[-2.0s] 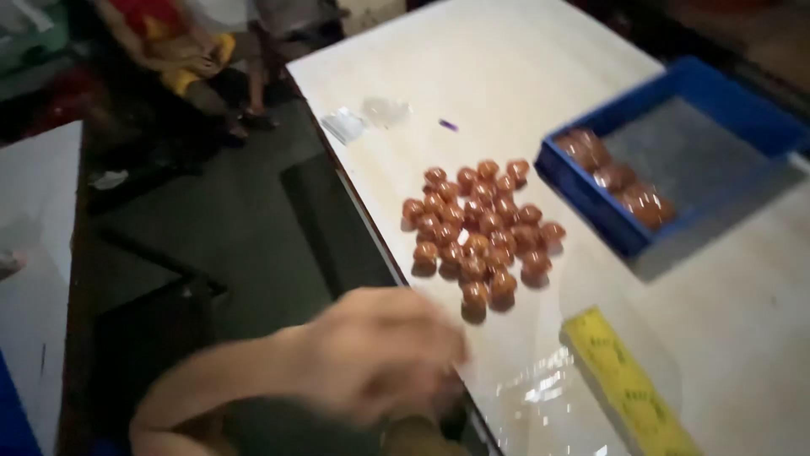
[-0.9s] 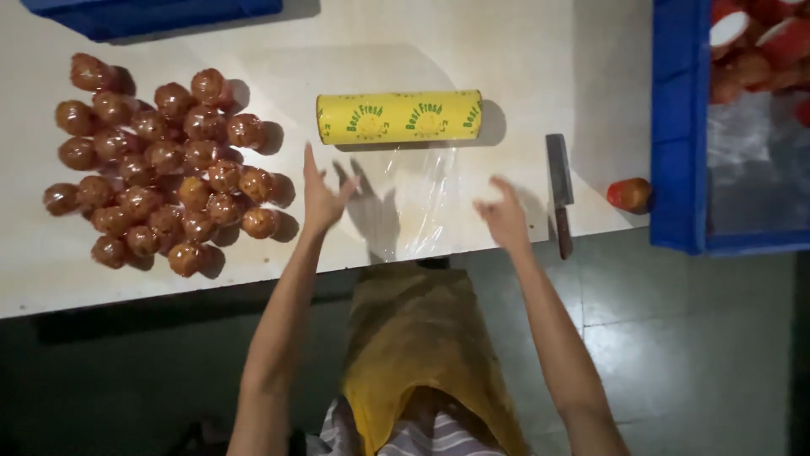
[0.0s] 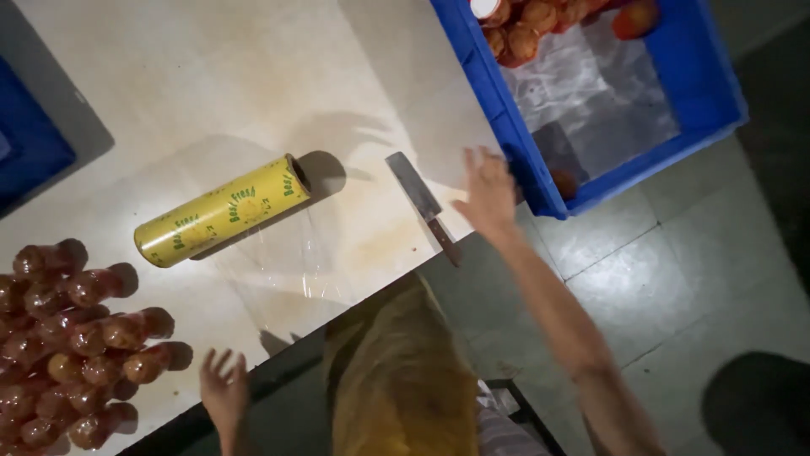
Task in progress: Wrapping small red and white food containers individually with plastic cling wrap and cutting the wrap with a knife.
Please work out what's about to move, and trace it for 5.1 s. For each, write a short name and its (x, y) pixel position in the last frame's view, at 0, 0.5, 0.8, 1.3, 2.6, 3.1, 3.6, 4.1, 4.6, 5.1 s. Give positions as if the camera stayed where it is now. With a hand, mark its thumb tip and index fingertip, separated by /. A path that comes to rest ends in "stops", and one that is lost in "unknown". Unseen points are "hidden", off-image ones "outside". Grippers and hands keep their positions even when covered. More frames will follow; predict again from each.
red and white cake cup: (439, 219) (386, 283) (322, 352) (353, 385) (274, 307) (279, 312) (273, 315) (275, 312) (281, 305) (274, 309)
left hand: (241, 358)/(213, 348) (352, 326)/(338, 294) (330, 378)/(304, 322) (299, 452)/(272, 397) (266, 369)/(274, 373) (272, 301)/(271, 298) (276, 318)/(277, 299) (277, 316)/(279, 298) (283, 314)/(263, 282) (277, 327)/(259, 298)
right hand: (451, 205)/(464, 152) (385, 302)/(380, 249) (341, 375)/(338, 318) (354, 376)/(346, 365) (274, 322)/(261, 290) (280, 327)/(280, 281) (335, 306)/(343, 283) (338, 330)/(338, 330) (266, 290)/(273, 288) (270, 285)/(290, 283)

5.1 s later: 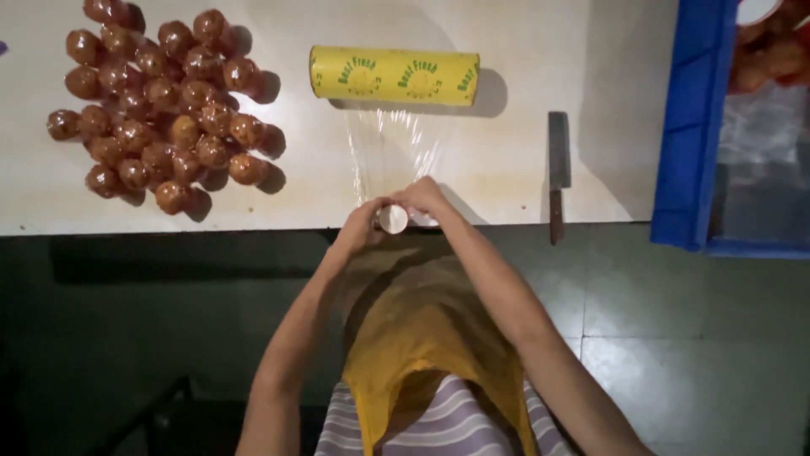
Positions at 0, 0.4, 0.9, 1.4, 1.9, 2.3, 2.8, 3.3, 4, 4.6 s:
wooden-handled knife: (558, 174) (558, 174) (558, 174) (554, 164) (471, 171) (431, 167) (584, 218) (555, 203) stops
red and white cake cup: (392, 218) (395, 217) (399, 217) (396, 207) (400, 183) (400, 183) (400, 183) (400, 183) (386, 192) (399, 198)
left hand: (393, 233)/(392, 200) (394, 235)/(392, 205) (396, 230)/(403, 194) (401, 230)/(400, 179) (366, 189)/(363, 152) (367, 188)/(368, 147) (357, 185)/(361, 150) (379, 209)/(378, 162) (396, 209)/(397, 186) (367, 173)/(377, 165)
right hand: (395, 197)/(410, 204) (393, 234)/(394, 201) (396, 210)/(401, 188) (539, 200)/(560, 164) (459, 170)/(458, 169) (406, 161)/(404, 157) (565, 209)/(571, 207) (475, 199)/(480, 203) (386, 212)/(386, 197) (393, 202)/(415, 184)

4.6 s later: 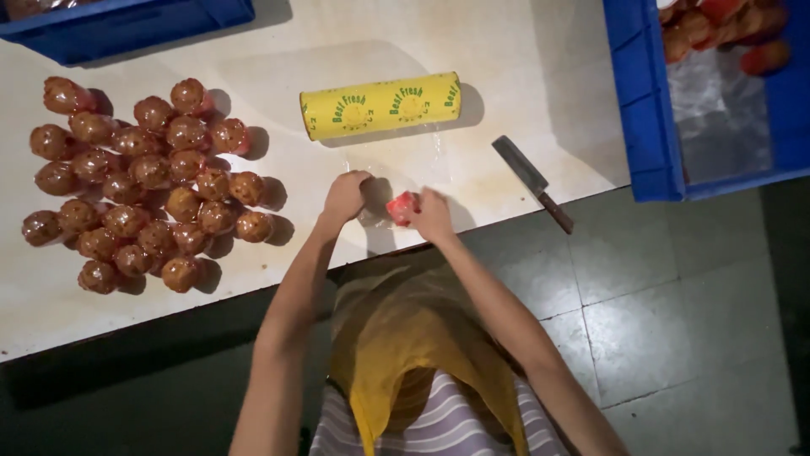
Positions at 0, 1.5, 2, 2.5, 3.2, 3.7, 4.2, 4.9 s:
yellow cling wrap roll: (381, 105) (381, 105) (381, 105) (381, 105) (381, 105) (381, 105) (381, 105) (367, 83)
red and white cake cup: (402, 209) (444, 227) hidden hidden (271, 91) hidden hidden (214, 77)
left hand: (364, 191)/(371, 180) (452, 227)/(458, 178) unknown
right hand: (399, 214)/(416, 192) (421, 261)/(458, 198) unknown

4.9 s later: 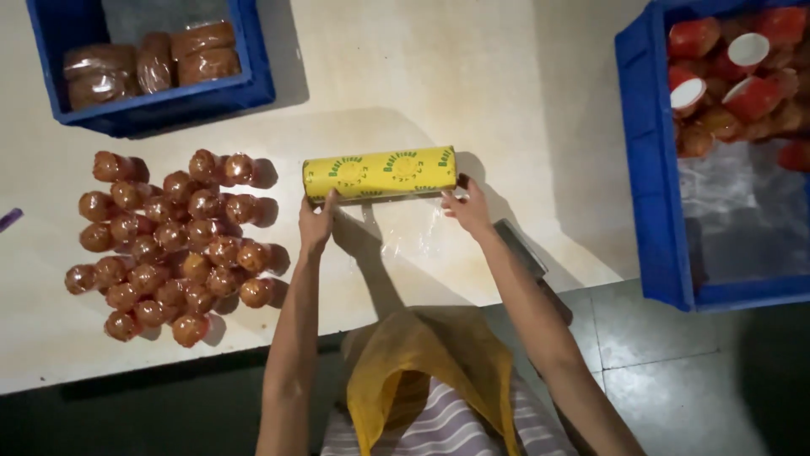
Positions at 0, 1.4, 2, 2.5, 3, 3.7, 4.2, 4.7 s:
yellow cling wrap roll: (378, 174) (352, 134) (370, 148) (378, 155) (385, 202) stops
red and white cake cup: hidden hidden hidden hidden hidden hidden (700, 114) (709, 175)
left hand: (333, 188)/(321, 186) (239, 106)/(256, 117) (351, 319)/(353, 319) (366, 332)/(366, 331) (365, 331)/(365, 330) (377, 335)/(371, 333) unknown
right hand: (444, 191)/(453, 173) (485, 73)/(480, 98) (486, 284)/(489, 297) (467, 297)/(471, 303) (444, 252)/(438, 227) (501, 199)/(512, 167) (679, 134)/(711, 99) (697, 195)/(719, 163)

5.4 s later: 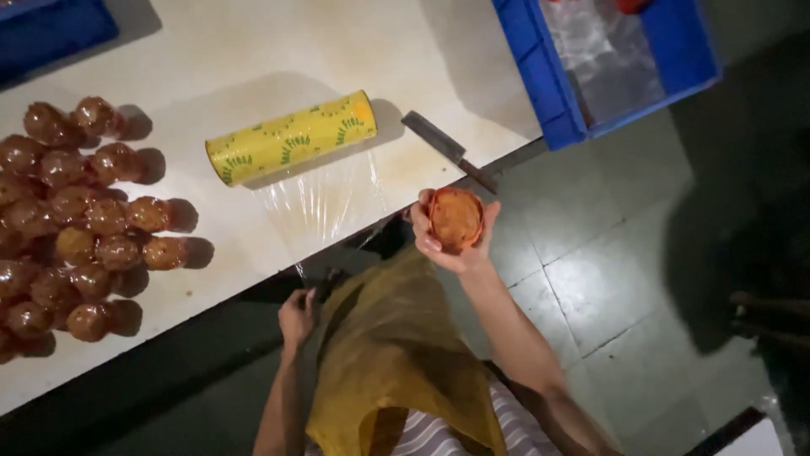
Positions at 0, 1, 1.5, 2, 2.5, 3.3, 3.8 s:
red and white cake cup: (454, 219) (370, 198) (335, 219) (335, 223) (334, 222) (336, 220) (326, 226)
left hand: (313, 290)/(308, 292) (316, 286)/(316, 286) (316, 278)/(314, 281) (337, 218)/(332, 208) (334, 225)/(335, 208) (336, 223)/(335, 206) (334, 245)/(317, 206)
right hand: (503, 210)/(426, 203) (364, 224)/(368, 176) (330, 234)/(327, 198) (343, 234)/(336, 192) (383, 232)/(379, 213) (337, 202)/(340, 211) (311, 199)/(320, 206)

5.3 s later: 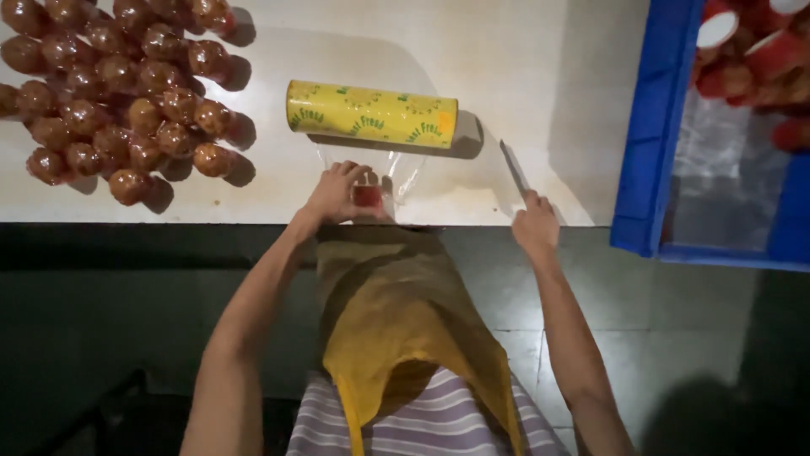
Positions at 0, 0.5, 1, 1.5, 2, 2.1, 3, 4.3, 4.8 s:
wooden-handled knife: (521, 186) (366, 170) (419, 181) (506, 194) (484, 198) stops
red and white cake cup: (366, 195) (362, 196) (362, 196) (362, 196) (355, 196) (354, 197) (346, 218) (361, 208) (353, 215)
left hand: (369, 217)/(365, 173) (334, 191)/(327, 153) (322, 192)/(316, 148) (321, 197)/(320, 157) (358, 216)/(358, 181) (356, 212)/(356, 185) (392, 195)/(400, 194) (346, 212)/(359, 191) (339, 177)/(342, 174)
right hand: (523, 213)/(529, 194) (389, 173)/(388, 171) (438, 191)/(438, 186) (505, 218)/(518, 199) (386, 198)/(384, 203) (380, 199)/(380, 204) (381, 219)/(379, 215) (340, 242)/(336, 210) (334, 218)/(358, 209)

